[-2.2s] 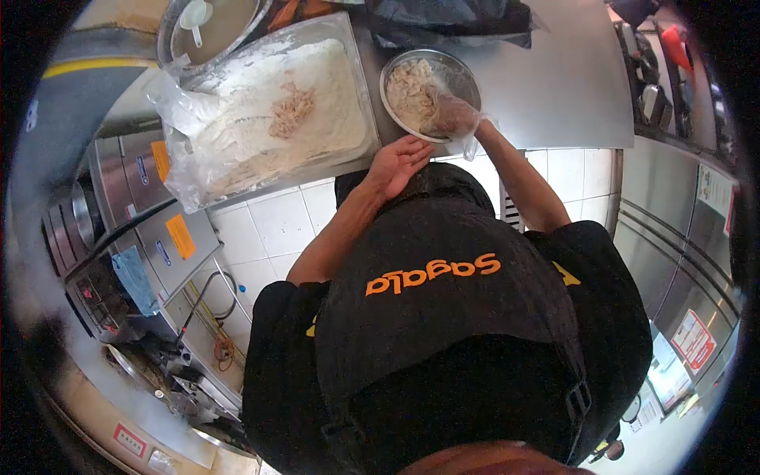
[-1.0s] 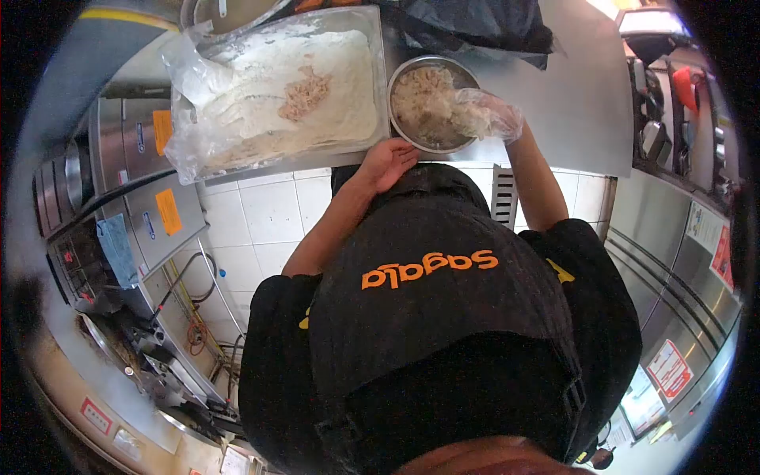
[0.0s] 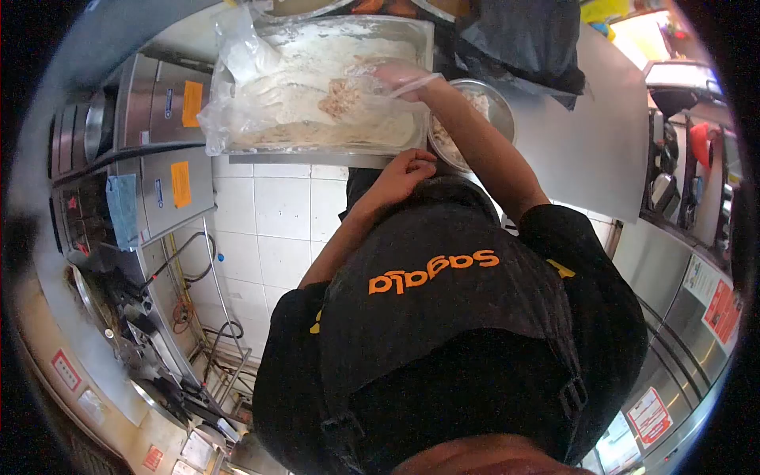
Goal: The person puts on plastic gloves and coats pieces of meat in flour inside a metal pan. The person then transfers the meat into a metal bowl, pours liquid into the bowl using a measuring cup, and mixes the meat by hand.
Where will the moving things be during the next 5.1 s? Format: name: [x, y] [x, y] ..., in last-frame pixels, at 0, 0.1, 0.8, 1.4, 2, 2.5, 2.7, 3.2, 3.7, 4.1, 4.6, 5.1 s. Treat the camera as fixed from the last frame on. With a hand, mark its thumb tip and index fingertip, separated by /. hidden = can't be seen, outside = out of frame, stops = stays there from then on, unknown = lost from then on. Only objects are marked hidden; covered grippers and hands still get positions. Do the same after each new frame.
large handful of raw meat pieces: [462, 113] [462, 113] [462, 113] [460, 120] [464, 128] [462, 126] [464, 127] [459, 131] [465, 128] [477, 126] [490, 129] [487, 122]
left hand: [432, 168]/[432, 160] [430, 169]/[430, 161] [444, 161]/[442, 162] [447, 160]/[456, 152] [445, 156]/[450, 150] [443, 148]/[449, 135] [446, 153]/[453, 134] [443, 157]/[450, 137] [437, 154]/[443, 140] [433, 152]/[442, 141] [432, 148]/[440, 140] [429, 146]/[438, 138]
right hand: [369, 78]/[365, 82] [366, 81]/[364, 81] [469, 126]/[472, 109] [457, 139]/[460, 126] [481, 120]/[484, 100] [464, 129]/[461, 107] [463, 136]/[460, 111] [461, 120]/[450, 123] [474, 116]/[459, 123] [488, 116]/[472, 117] [506, 113]/[486, 116] [503, 114]/[487, 111]

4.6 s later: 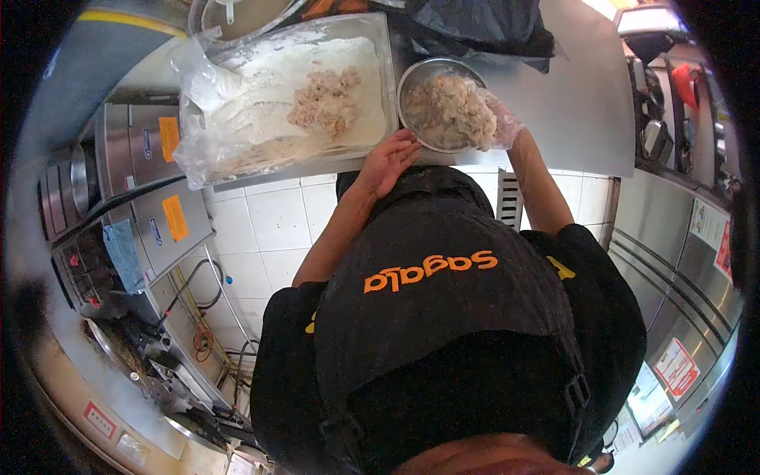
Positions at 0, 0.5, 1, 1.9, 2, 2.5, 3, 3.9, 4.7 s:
large handful of raw meat pieces: [462, 110] [458, 105] [355, 67] [331, 94] stops
small handful of raw meat pieces: hidden hidden [429, 109] [429, 109] [429, 109] [440, 122] [444, 113] [428, 109] [320, 80]
left hand: [405, 142]/[413, 132] [401, 141]/[410, 131] [409, 153]/[415, 148] [413, 151]/[416, 148] [415, 148]/[416, 149] [420, 141]/[430, 140] [423, 143]/[428, 142] [416, 145]/[424, 144] [427, 181]/[431, 167]
right hand: [476, 91]/[456, 97] [472, 93]/[456, 92] [370, 89]/[351, 76] [421, 71]/[411, 59] [435, 86]/[433, 71] [429, 127]/[427, 115] [441, 117]/[447, 103] [434, 104]/[424, 96] [339, 80]/[321, 72]

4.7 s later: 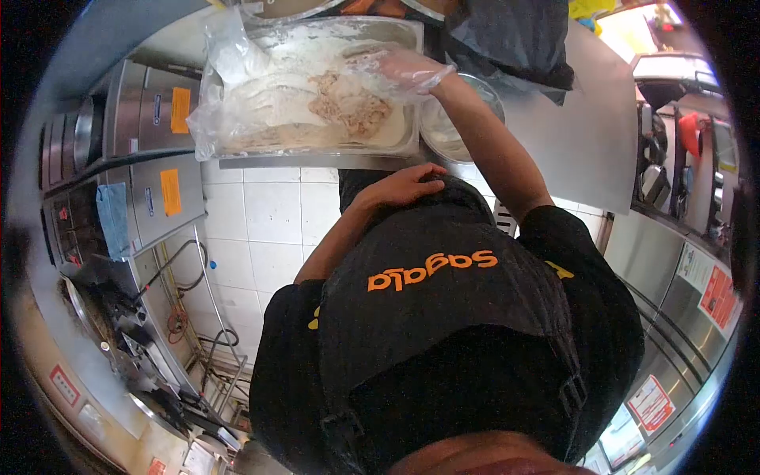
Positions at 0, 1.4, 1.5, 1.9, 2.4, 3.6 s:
left hand: [443, 185]/[446, 174] [405, 177]/[419, 167] [405, 174]/[418, 164] [405, 175]/[418, 163] [409, 177]/[422, 165] [394, 204]/[396, 195]
right hand: [377, 74]/[360, 64] [459, 119]/[469, 115] [457, 118]/[470, 118] [483, 118]/[471, 113] [458, 131]/[468, 131] [430, 226]/[428, 219]

